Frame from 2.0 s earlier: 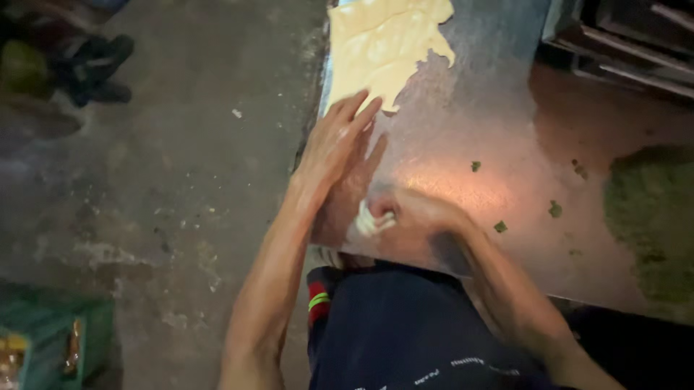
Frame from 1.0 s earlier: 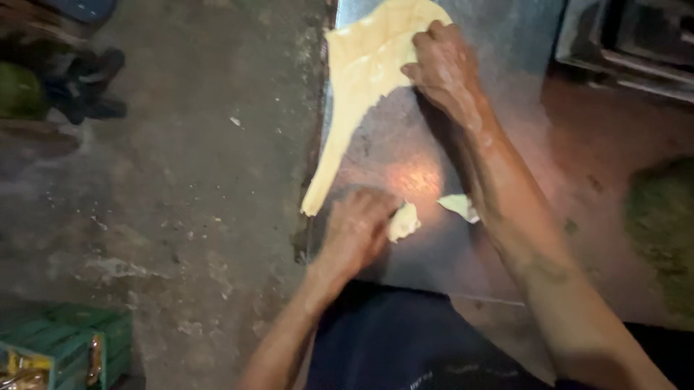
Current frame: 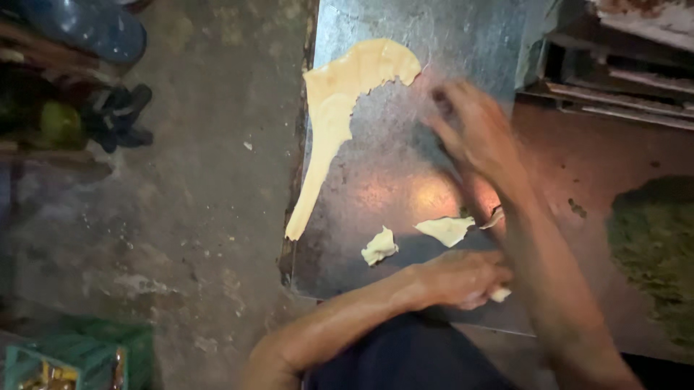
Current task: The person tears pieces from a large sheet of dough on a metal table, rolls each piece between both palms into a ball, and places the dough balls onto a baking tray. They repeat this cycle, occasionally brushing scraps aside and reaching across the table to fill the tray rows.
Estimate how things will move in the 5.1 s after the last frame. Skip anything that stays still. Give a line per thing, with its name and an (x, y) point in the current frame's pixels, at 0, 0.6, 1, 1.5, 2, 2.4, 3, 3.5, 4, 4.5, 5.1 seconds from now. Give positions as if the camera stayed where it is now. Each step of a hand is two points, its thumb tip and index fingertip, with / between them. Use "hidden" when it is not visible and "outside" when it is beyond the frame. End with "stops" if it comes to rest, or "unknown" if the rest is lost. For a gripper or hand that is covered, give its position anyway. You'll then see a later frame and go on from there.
large dough sheet: (336, 97) (353, 101) (330, 142) (328, 212) (440, 359) (497, 324) (427, 238) (418, 247) (309, 173) (372, 162) (372, 162)
small dough scrap: (499, 292) (461, 216) (461, 216) (461, 216) (461, 216) hidden hidden hidden hidden hidden hidden
oblong dough piece: hidden (384, 92) (579, 203) (439, 139) stops
small dough piece: hidden hidden hidden hidden (394, 137) (371, 133) stops
small dough piece: hidden hidden hidden hidden hidden hidden hidden hidden (393, 329) (475, 290) (444, 271)
left hand: (482, 289)/(504, 276) (364, 122)/(364, 76) (350, 83)/(346, 82) (354, 202)/(348, 169) (409, 139)/(399, 120) (474, 327)/(507, 275) (434, 228)/(427, 216) (430, 239)/(421, 235) (328, 162)/(318, 171) (459, 321)/(471, 320) (423, 299)/(445, 288)
right hand: (431, 121)/(440, 97) (386, 100)/(395, 89) (564, 224)/(656, 170) (335, 212)/(337, 190) (440, 355)/(436, 323) (486, 359)/(500, 316) (432, 256)/(450, 235) (418, 252)/(417, 243) (406, 321)/(405, 311) (500, 251)/(495, 250) (487, 250)/(456, 257)

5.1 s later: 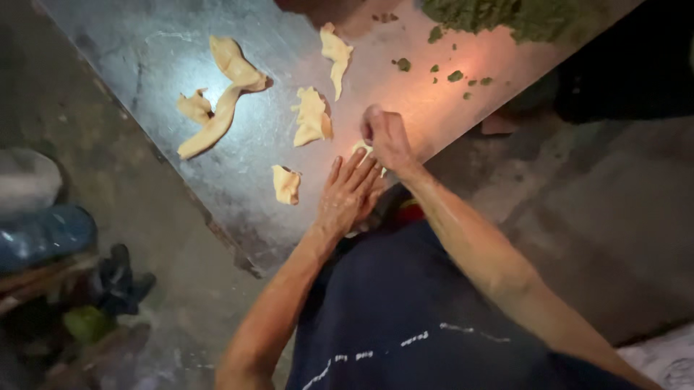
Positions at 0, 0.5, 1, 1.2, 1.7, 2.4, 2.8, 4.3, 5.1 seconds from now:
small dough piece: (285, 184) (285, 184) (285, 184) (285, 184) (285, 184) (288, 177) (293, 177) (336, 174) (335, 166)
tapered dough piece: (336, 56) (336, 56) (336, 56) (336, 56) (336, 56) (336, 56) (336, 56) (336, 56) (339, 41)
small dough piece: (367, 155) (383, 160) (386, 128) (394, 113) (375, 106) (373, 125) (366, 118) hidden hidden
left hand: (378, 191)/(380, 166) (378, 163)/(385, 138) (372, 128)/(388, 129) (372, 121)/(393, 113) (379, 112)/(373, 91) (295, 185)/(284, 163) (239, 219)/(232, 206) (357, 205)/(339, 177) (365, 206)/(352, 175)
right hand: (374, 108)/(367, 137) (562, 67)/(575, 33) (526, 74)/(525, 61) (421, 121)/(413, 106) (387, 116)/(377, 99) (368, 137)/(375, 128) (363, 129)/(368, 122) unknown

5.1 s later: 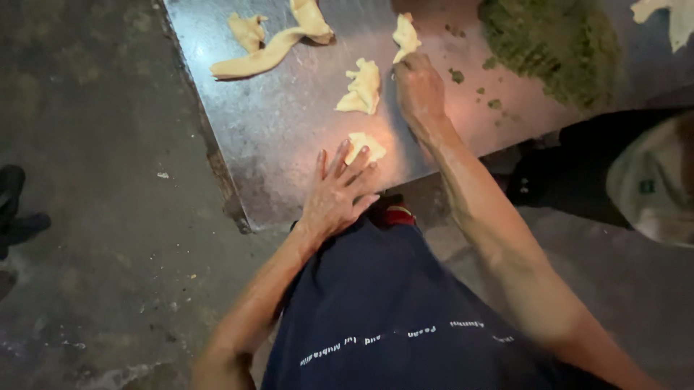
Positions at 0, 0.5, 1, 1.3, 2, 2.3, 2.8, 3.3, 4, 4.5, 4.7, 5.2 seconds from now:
jagged dough piece: (361, 89) (361, 89) (361, 89) (361, 89) (361, 89) (361, 89) (361, 89) (361, 89) (361, 89) (361, 89) (361, 89) (361, 108)
small dough piece: (365, 148) (363, 153) (363, 153) (358, 156) (352, 163) (363, 167) (392, 128) (384, 115) (382, 132) (404, 171) (408, 116) (458, 81)
tapered dough piece: (406, 38) (398, 130) (372, 116) (355, 107) (314, 85) stops
left hand: (372, 198)/(373, 164) (342, 105)/(338, 79) (346, 93)/(342, 89) unknown
right hand: (400, 76)/(396, 70) (390, 159)/(389, 155) (421, 207)/(423, 195) (366, 183)/(368, 167) (543, 128)/(553, 104) (546, 120)/(547, 109) (408, 142)/(403, 126) (400, 122)/(391, 101) (386, 142)/(394, 135) (395, 157)/(397, 149) (397, 118)/(400, 111) (458, 90)/(452, 65)

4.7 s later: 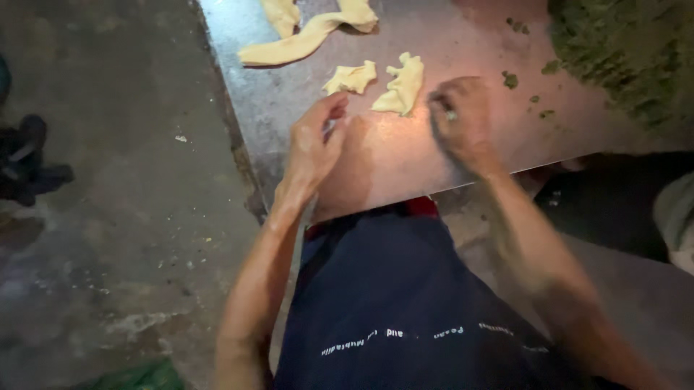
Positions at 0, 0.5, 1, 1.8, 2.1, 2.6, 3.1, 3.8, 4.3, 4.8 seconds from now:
jagged dough piece: (401, 86) (400, 103) (410, 78) (438, 119) (446, 131) (433, 137) (435, 125) (423, 98) (431, 153) (451, 147)
small dough piece: (450, 115) (517, 87) hidden hidden hidden hidden hidden hidden hidden hidden
small dough scrap: hidden hidden hidden (374, 312) (440, 33) stops
left hand: (346, 120)/(343, 93) (398, 106)/(400, 88) (392, 82)/(387, 62) (380, 57)/(387, 63) (428, 162)/(439, 140) (410, 162)/(419, 130) (425, 132)/(429, 116) (420, 104)/(416, 81) (418, 155)/(417, 108) (305, 174)/(299, 147)
right hand: (437, 115)/(441, 109) (515, 98)/(512, 66) outside (433, 275)/(413, 273) (460, 68)/(456, 50) (457, 111)/(455, 107) (550, 86)/(548, 77) (444, 113)/(441, 89) (443, 164)/(439, 144) (420, 140)/(426, 131)

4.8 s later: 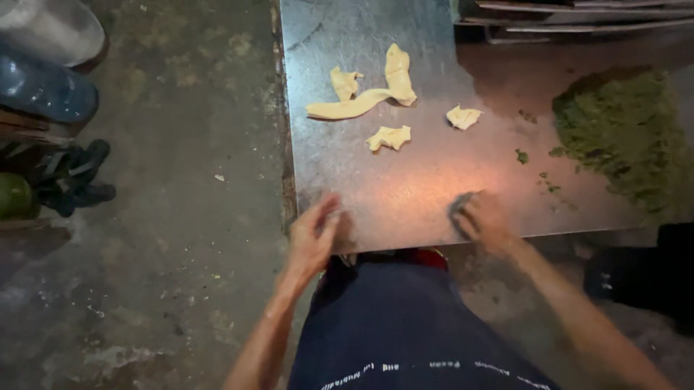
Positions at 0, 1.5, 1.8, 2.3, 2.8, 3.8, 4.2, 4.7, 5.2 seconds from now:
tapered dough piece: (389, 138) (389, 138) (389, 138) (406, 180) (432, 125) stops
small dough piece: (345, 82) (386, 184) (368, 190) (393, 176) (447, 190) (447, 191) (456, 179) (439, 168) (456, 221)
left hand: (337, 214)/(336, 191) (380, 190)/(379, 181) (354, 167)/(363, 179) (382, 150)/(388, 162) (443, 231)/(447, 202) (428, 199)/(431, 186) (429, 181)/(447, 181) (431, 178)/(429, 158) (429, 222)/(431, 185)

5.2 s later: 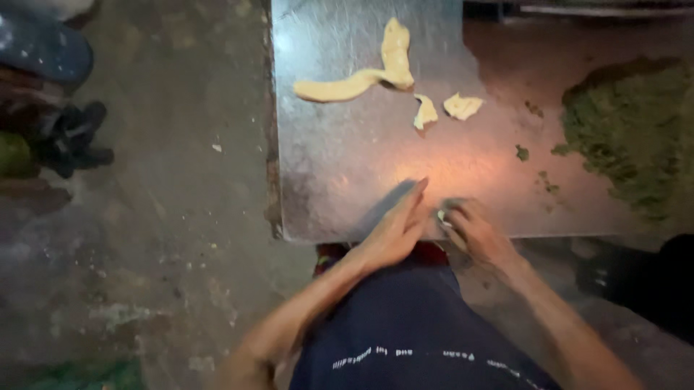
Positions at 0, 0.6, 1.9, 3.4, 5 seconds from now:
large dough sheet: (340, 89) (340, 89) (309, 89) (450, 189) (385, 129)
oblong dough piece: (396, 52) (396, 52) (383, 74) (333, 43) (333, 43)
small dough piece: (444, 217) (423, 167) outside hidden hidden
left hand: (416, 215)/(421, 177) (321, 201)/(323, 185) (389, 64)/(382, 58) (419, 163)/(424, 124) unknown
right hand: (440, 216)/(441, 200) (419, 181)/(426, 176) outside (507, 214)/(515, 203) (531, 203)/(535, 194)

